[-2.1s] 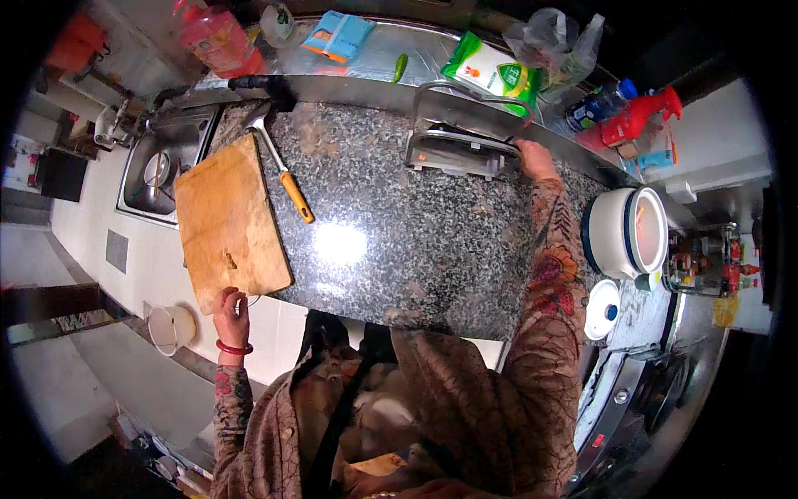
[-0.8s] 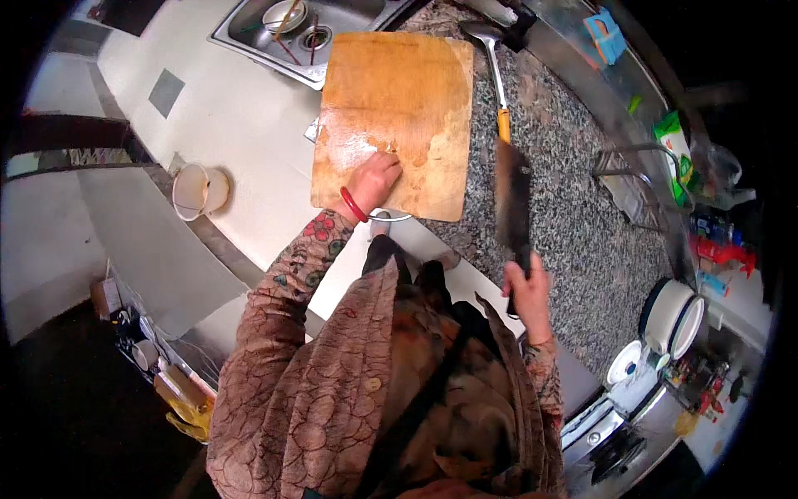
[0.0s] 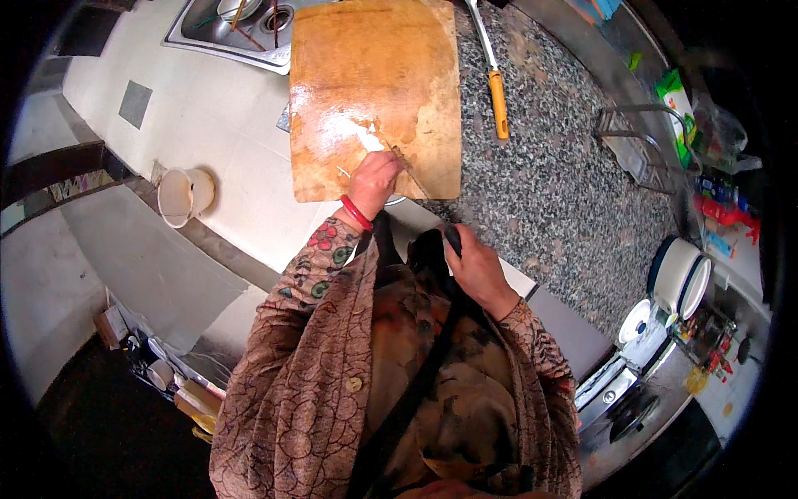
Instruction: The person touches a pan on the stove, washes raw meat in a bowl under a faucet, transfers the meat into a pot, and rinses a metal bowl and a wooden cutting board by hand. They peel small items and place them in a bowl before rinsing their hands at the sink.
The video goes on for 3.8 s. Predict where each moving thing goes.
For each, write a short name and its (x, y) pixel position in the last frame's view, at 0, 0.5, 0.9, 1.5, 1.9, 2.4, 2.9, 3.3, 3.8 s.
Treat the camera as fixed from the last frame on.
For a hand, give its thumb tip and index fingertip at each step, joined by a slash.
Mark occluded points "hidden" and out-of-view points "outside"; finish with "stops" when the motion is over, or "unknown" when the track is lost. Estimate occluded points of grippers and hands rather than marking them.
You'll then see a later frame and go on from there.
black-handled steel cleaver: (421, 188) (416, 184) (404, 172) (412, 181) (410, 175) (426, 187) (415, 186) (405, 174) (410, 169)
right hand: (447, 248)/(457, 226) (443, 243)/(452, 225) (431, 230)/(440, 214) (443, 246)/(451, 229) (437, 237)/(446, 220) (446, 244)/(457, 228) (442, 246)/(451, 228) (432, 231)/(441, 217) (437, 232)/(447, 213)

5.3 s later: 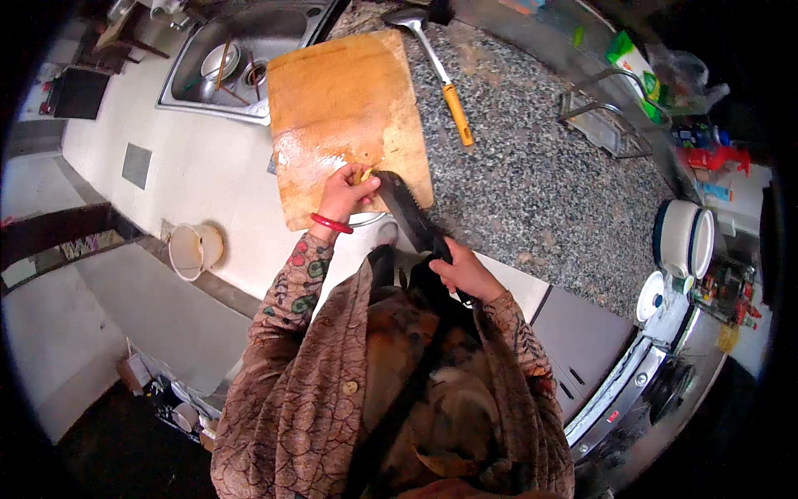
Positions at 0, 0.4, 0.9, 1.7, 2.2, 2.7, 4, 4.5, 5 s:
black-handled steel cleaver: (409, 215) (484, 224) (651, 298) (665, 308) (581, 235) (395, 138) (387, 130) stops
small piece of ginger: (365, 176) (423, 176) (636, 226) hidden hidden hidden hidden hidden hidden
left hand: (376, 181)/(371, 174) (434, 160)/(435, 155) (646, 220)/(646, 219) (679, 252)/(677, 249) (471, 242)/(472, 243) (378, 266)/(383, 264) (423, 259)/(427, 259) (394, 266)/(401, 267) (314, 260)/(320, 260)
right hand: (432, 266)/(431, 250) (480, 281)/(481, 271) (619, 326)/(619, 317) (636, 327)/(637, 325) (581, 270)/(585, 250) (423, 178)/(425, 155) (565, 108)/(565, 109) (555, 168)/(553, 165) (315, 41)/(315, 34)

